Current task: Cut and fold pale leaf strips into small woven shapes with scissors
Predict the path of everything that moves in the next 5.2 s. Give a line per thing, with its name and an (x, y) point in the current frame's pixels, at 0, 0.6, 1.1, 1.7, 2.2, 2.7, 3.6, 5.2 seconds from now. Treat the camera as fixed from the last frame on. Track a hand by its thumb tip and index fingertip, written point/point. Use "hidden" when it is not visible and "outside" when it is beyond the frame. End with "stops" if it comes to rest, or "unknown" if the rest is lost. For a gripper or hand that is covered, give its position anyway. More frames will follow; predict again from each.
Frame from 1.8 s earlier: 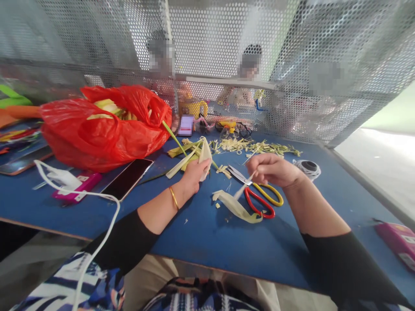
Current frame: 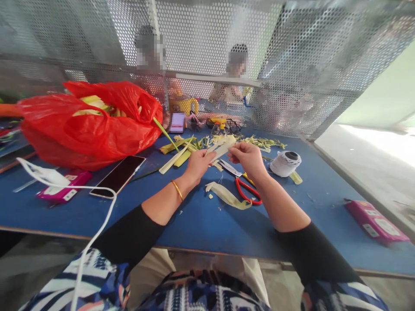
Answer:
wide pale leaf strip: (222, 148) (212, 149) (201, 149) (216, 155) (229, 156) (232, 149) (223, 148) hidden
narrower pale leaf strip: hidden (203, 143) (190, 142) (204, 141) (216, 148) (200, 141) (188, 137) hidden
left hand: (217, 153)/(213, 161) (212, 152)/(211, 156) (204, 147)/(200, 152) (220, 154)/(216, 157) (227, 163)/(222, 168) (217, 154)/(209, 156) (208, 141)/(206, 148) unknown
right hand: (225, 147)/(231, 152) (232, 141)/(236, 151) (263, 128)/(262, 142) (229, 150)/(229, 154) (236, 143)/(234, 149) (255, 138)/(254, 142) (231, 152)/(232, 160) unknown

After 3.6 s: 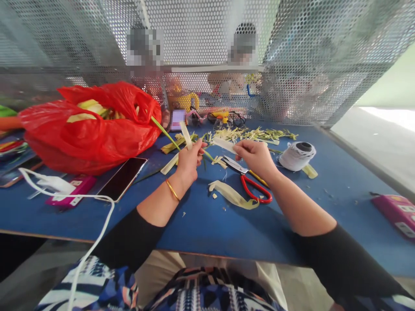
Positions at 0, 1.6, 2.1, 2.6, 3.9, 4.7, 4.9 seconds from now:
wide pale leaf strip: (224, 144) hidden hidden (224, 169) (207, 151) (248, 141) (252, 140)
narrower pale leaf strip: (186, 136) hidden hidden (195, 139) (167, 136) (230, 145) (233, 145)

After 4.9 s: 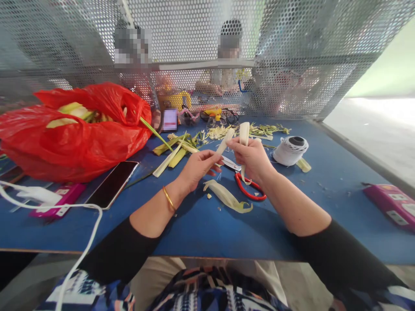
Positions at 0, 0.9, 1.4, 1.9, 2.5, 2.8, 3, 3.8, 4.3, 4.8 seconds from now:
wide pale leaf strip: (244, 136) (260, 132) (267, 128) (270, 127) (259, 132) (247, 135) (241, 141) (252, 143) (229, 144) (238, 141)
narrower pale leaf strip: (224, 143) (227, 145) (223, 139) (220, 138) (209, 138) (203, 141) (201, 145) (202, 152) (215, 181) (220, 174)
left hand: (225, 153)/(223, 161) (220, 152)/(217, 159) (203, 145)/(204, 147) (199, 144)/(200, 143) (188, 138)/(189, 139) (181, 140)/(183, 136) (179, 140)/(180, 135) (182, 133)/(184, 136) (222, 151)/(215, 157) (220, 155)/(218, 155)
right hand: (223, 141)/(231, 147) (238, 128)/(241, 136) (245, 129)/(248, 131) (248, 133)/(247, 131) (236, 138)/(240, 141) (231, 147)/(233, 147) (228, 152)/(229, 153) (251, 121)/(239, 130) (211, 154)/(221, 155) (219, 150)/(225, 152)

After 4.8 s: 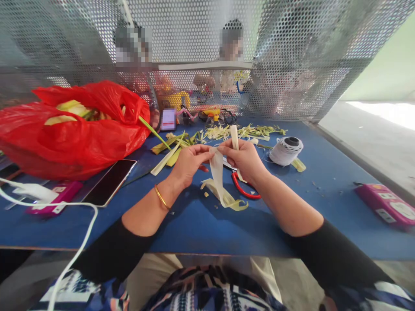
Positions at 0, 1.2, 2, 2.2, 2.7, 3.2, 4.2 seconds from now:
wide pale leaf strip: (235, 140) (225, 146) (331, 157) (343, 130) (254, 147) (214, 156) (212, 165)
narrower pale leaf strip: (217, 173) (210, 180) (179, 151) (176, 152) (182, 178) (187, 185) (186, 185)
left hand: (217, 154)/(215, 154) (215, 150)/(214, 158) (171, 134)/(170, 137) (163, 135)/(163, 135) (196, 134)/(195, 142) (213, 143)/(198, 157) (210, 146)/(202, 153)
right hand: (216, 149)/(222, 151) (213, 153)/(219, 158) (327, 200)/(302, 189) (331, 163)/(307, 163) (237, 135)/(239, 138) (205, 162)/(211, 164) (206, 157)/(214, 158)

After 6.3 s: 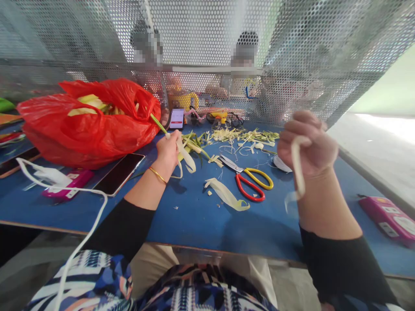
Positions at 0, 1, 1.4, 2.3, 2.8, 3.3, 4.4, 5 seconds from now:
wide pale leaf strip: (186, 156) (212, 156) (206, 161) (225, 157) (227, 163) (233, 155) (214, 147) (219, 145)
narrower pale leaf strip: (180, 168) (205, 178) hidden hidden hidden hidden hidden hidden
curled pale leaf strip: (227, 195) (227, 195) (227, 195) (227, 195) (227, 195) (227, 195) (220, 173) (215, 168)
left hand: (182, 128)/(179, 136) (212, 136)/(218, 147) (214, 130)/(211, 146) (225, 163)/(222, 166) (227, 164)/(220, 176) (224, 161)/(215, 170) (212, 154)/(215, 159) (218, 159)/(221, 163)
right hand: (300, 123)/(291, 141) (204, 163)/(207, 174) (198, 171)/(206, 172) (229, 155)/(234, 165) (231, 158)/(239, 167) (246, 145)/(249, 154) (225, 160)/(223, 163) (228, 155)/(226, 159)

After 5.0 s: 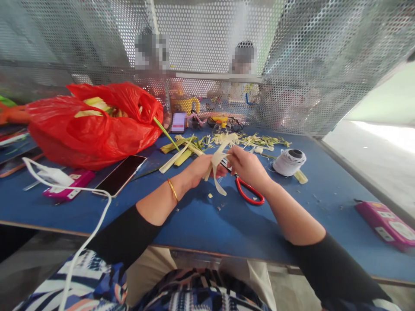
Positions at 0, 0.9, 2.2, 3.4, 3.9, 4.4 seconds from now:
wide pale leaf strip: (220, 149) (218, 151) (226, 162) (222, 162) (227, 153) (222, 163)
curled pale leaf strip: (217, 171) (227, 182) stops
left hand: (219, 162)/(222, 167) (218, 157)/(223, 161) (227, 164)/(226, 177) (225, 155)/(219, 172) (215, 160)/(213, 171) (221, 162)/(216, 175)
right hand: (229, 158)/(227, 162) (230, 161)/(221, 161) (231, 161)/(233, 165) (227, 163)/(234, 172) (269, 132)/(264, 139) (228, 162)/(223, 165)

